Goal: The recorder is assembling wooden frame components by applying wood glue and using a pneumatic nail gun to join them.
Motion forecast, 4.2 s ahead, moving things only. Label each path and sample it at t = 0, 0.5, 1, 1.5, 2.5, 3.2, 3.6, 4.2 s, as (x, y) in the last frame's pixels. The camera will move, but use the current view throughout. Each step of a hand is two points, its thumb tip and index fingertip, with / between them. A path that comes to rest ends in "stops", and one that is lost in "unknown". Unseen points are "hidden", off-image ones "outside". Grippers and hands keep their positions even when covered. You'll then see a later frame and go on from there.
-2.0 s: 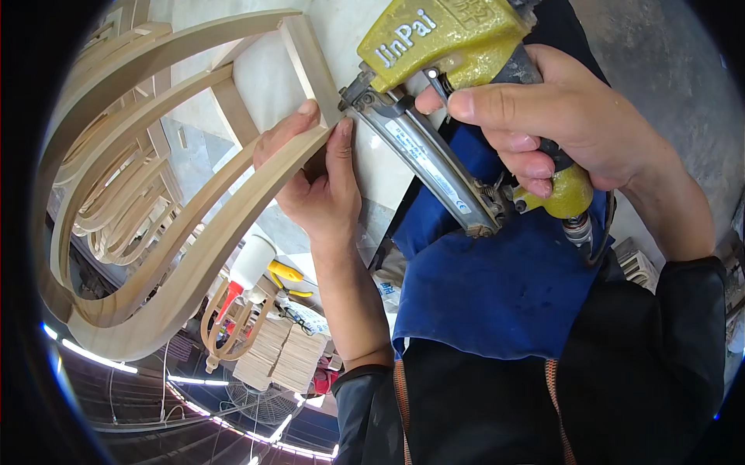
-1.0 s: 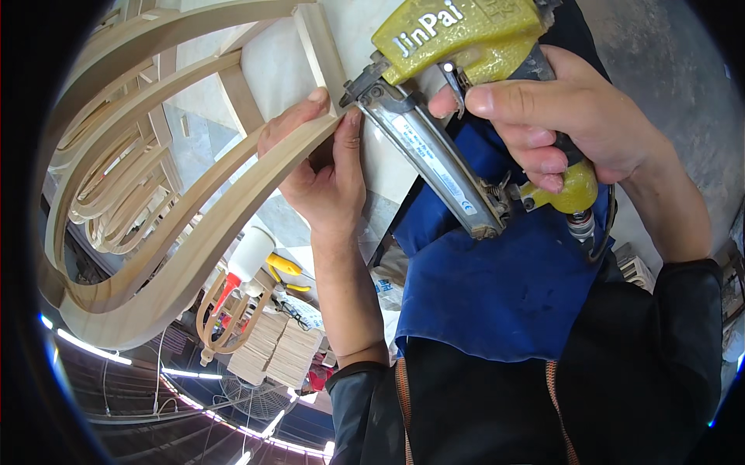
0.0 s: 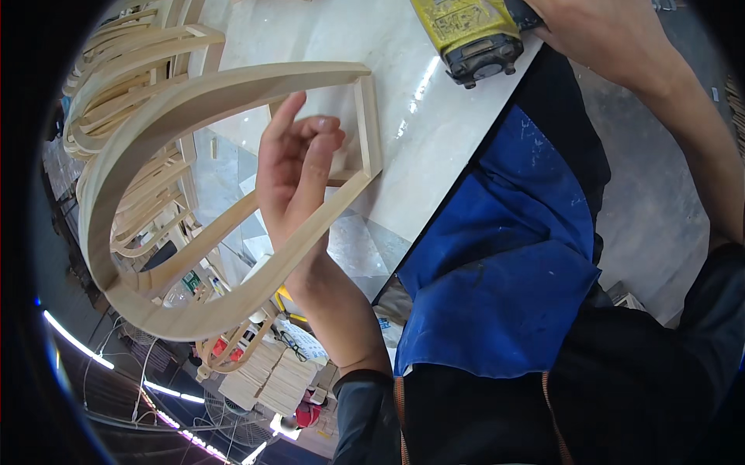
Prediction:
yellow pneumatic nail gun: (471, 29) (451, 54) (482, 129) (474, 142) (478, 138) outside (493, 53) (493, 53)
arched wooden lantern frame: (227, 192) (237, 188) (241, 186) (242, 193) (242, 193) (270, 166) (326, 49) (326, 49)
yellow utility knife: (290, 293) (290, 293) (290, 293) (290, 293) (290, 293) (290, 293) (290, 293) (329, 341)
left hand: (320, 143)/(298, 98) (359, 98)/(342, 67) (353, 97)/(343, 68) (349, 98)/(345, 71) (350, 99)/(344, 70) (321, 131)/(307, 86) (314, 277)/(291, 282) (334, 348)/(331, 336)
right hand: (530, 18)/(524, 9) (510, 32)/(507, 23) (501, 44)/(502, 36) (455, 39)/(458, 33) (439, 53)/(450, 48) outside (572, 101)/(520, 77) (434, 322)/(413, 313)

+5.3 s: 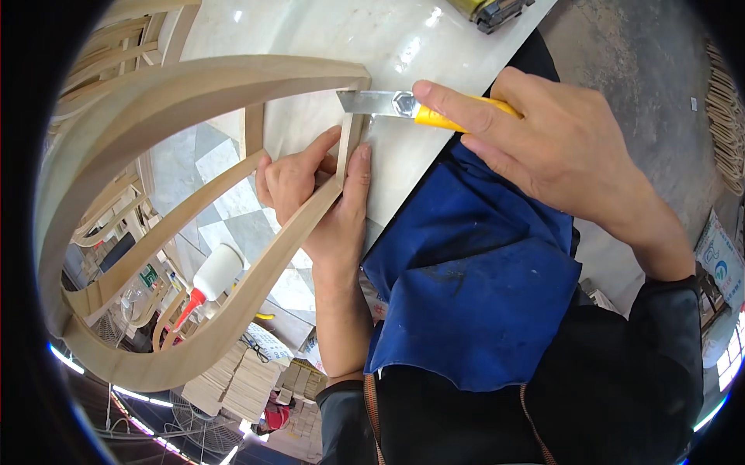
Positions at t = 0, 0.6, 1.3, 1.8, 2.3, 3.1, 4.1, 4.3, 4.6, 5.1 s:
arched wooden lantern frame: (198, 209) (203, 210) (201, 208) (202, 211) (199, 211) (178, 183) (178, 183) (178, 183) (184, 151) (145, 159)
yellow utility knife: (448, 113) (458, 87) (457, 107) (452, 118) (514, 124) (384, 314) (264, 282) stops
left hand: (360, 147)/(338, 138) (361, 146)/(344, 144) (359, 145)/(342, 143) (359, 145)/(341, 144) (361, 150)/(339, 141) (322, 315)/(332, 278) (327, 316)/(330, 299) (359, 279)/(322, 265) (332, 173)/(300, 151) (260, 188)/(236, 173)
right hand: (488, 130)/(428, 93) (505, 96)/(440, 67) (505, 119)/(444, 86) (510, 123)/(449, 92) (543, 145)/(507, 96) (426, 285)/(386, 281) (352, 318)/(332, 314) (450, 250)/(433, 249) (473, 215)/(463, 209) (457, 204)/(448, 200)

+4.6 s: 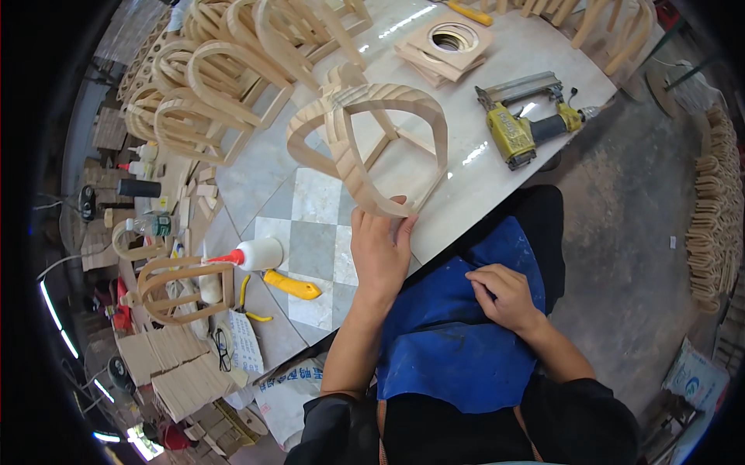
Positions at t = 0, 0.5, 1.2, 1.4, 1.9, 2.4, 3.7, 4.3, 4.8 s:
arched wooden lantern frame: (370, 145) (342, 129) outside outside outside outside hidden hidden hidden
yellow utility knife: (291, 285) (291, 285) (291, 285) (291, 285) (291, 285) (268, 285) (280, 283) stops
left hand: (403, 221)/(394, 197) (357, 205)/(349, 186) (394, 19)/(387, 18) (385, 28)/(380, 28) (410, 208)/(397, 186) (317, 292)/(302, 285) (321, 309)/(309, 301) stops
right hand: (477, 284)/(472, 275) (468, 274)/(464, 268) (496, 275)/(493, 268) (514, 259)/(509, 249) (478, 254)/(467, 245) (290, 257)/(268, 227) (225, 204)/(228, 192) (240, 199)/(214, 187) (204, 186)/(190, 177)

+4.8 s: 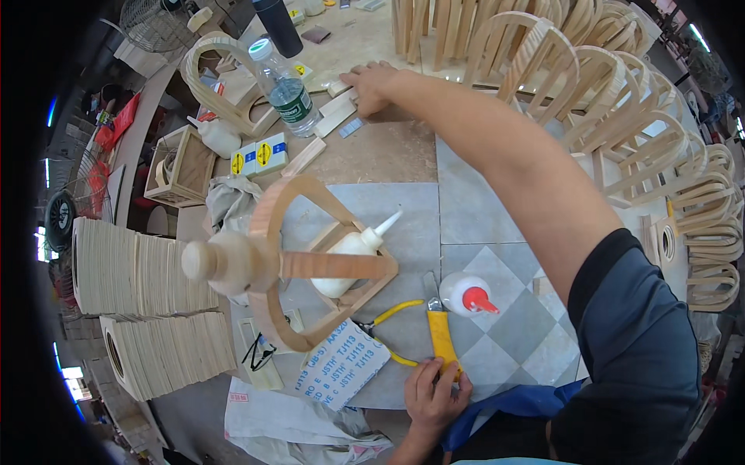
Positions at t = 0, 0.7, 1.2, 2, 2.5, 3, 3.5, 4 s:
short wooden slat: hidden hidden hidden hidden hidden hidden (532, 335) (511, 376)
short wooden slat: hidden hidden hidden hidden hidden hidden (558, 340) (547, 363)
left hand: (458, 375)/(454, 364) (459, 377)/(456, 368) (460, 378)/(457, 368) (455, 375)/(452, 366) (456, 371)/(456, 363) (441, 377)/(445, 370) (506, 349)/(526, 323) (486, 386)/(504, 358)
right hand: (362, 107)/(348, 79) (333, 108)/(344, 84) (348, 146)/(346, 119) (309, 171)/(308, 156) (311, 182)/(317, 168) (538, 330)/(537, 309) (568, 336)/(575, 312) (551, 364)/(557, 348)

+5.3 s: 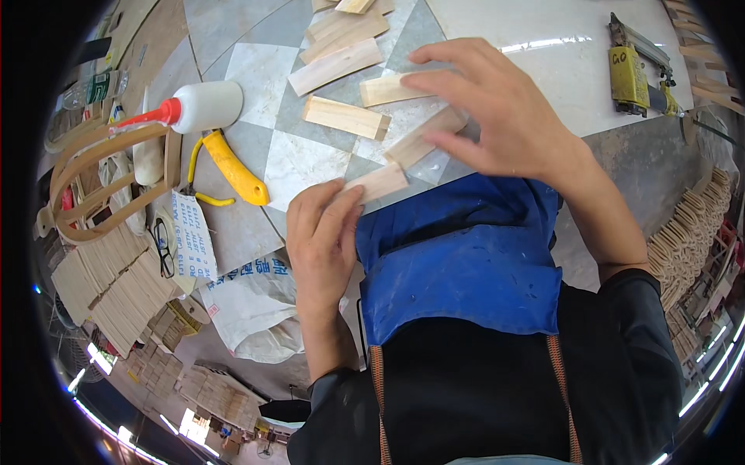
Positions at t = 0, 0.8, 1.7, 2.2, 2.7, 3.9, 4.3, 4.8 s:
short wooden slat: (375, 184) (397, 182) (400, 176) (417, 161) stops
short wooden slat: (346, 117) (340, 133) (421, 139) (418, 134) (426, 132) stops
short wooden slat: (425, 137) (422, 122) (418, 110) (424, 104) stops
short pale wooden slat: (335, 66) (335, 66) (335, 66) (335, 66) (367, 60) (389, 69) stops
short wooden slat: hidden hidden hidden (344, 22) (344, 22) (359, 8) (373, 17) (371, 26)
left hand: (363, 213)/(357, 187) (352, 170)/(349, 141) (373, 207)/(383, 182) (353, 144)/(347, 102) (331, 103)/(333, 72) (332, 31)/(330, 7) (342, 34)/(343, 11) (320, 10)/outside
right hand: (441, 108)/(418, 80) (430, 133)/(419, 92) (450, 150)/(446, 126) (448, 184)/(442, 160) (442, 137)/(433, 118) outside outside outside

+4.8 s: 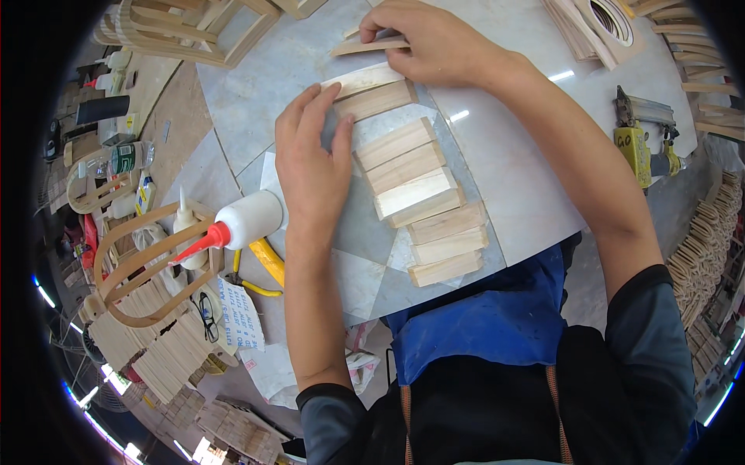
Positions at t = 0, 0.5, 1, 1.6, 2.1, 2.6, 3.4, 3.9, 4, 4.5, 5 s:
short wooden slat: (375, 101) (375, 101) (375, 101) (382, 94) (386, 91) (382, 84) (375, 77) stops
short wooden slat with yellow streak: (364, 79) (371, 69) (368, 74) (372, 73) (377, 67) (372, 63) (363, 59) stops
short darker wooden slat: (370, 46) (364, 50) (360, 51) (364, 51) (359, 54) (364, 44) (357, 40) stops
left hand: (347, 120)/(343, 96) (335, 91)/(337, 74) (344, 78)/(341, 72) (353, 81)/(346, 56) (347, 74)/(324, 52) (327, 39)/(321, 30) (319, 34)/(317, 28) (308, 40)/(309, 28) (311, 39)/(312, 28) (317, 42)/(320, 24) (312, 50)/(306, 30)
right hand: (380, 46)/(368, 34) (400, 35)/(372, 30) (401, 63)/(389, 58) (404, 70)/(392, 61) (418, 73)/(402, 47) (390, 86)/(397, 33) (384, 76)/(385, 25) (399, 77)/(401, 27) (396, 74)/(397, 25) (396, 70)/(392, 23) (433, 159)/(418, 79)

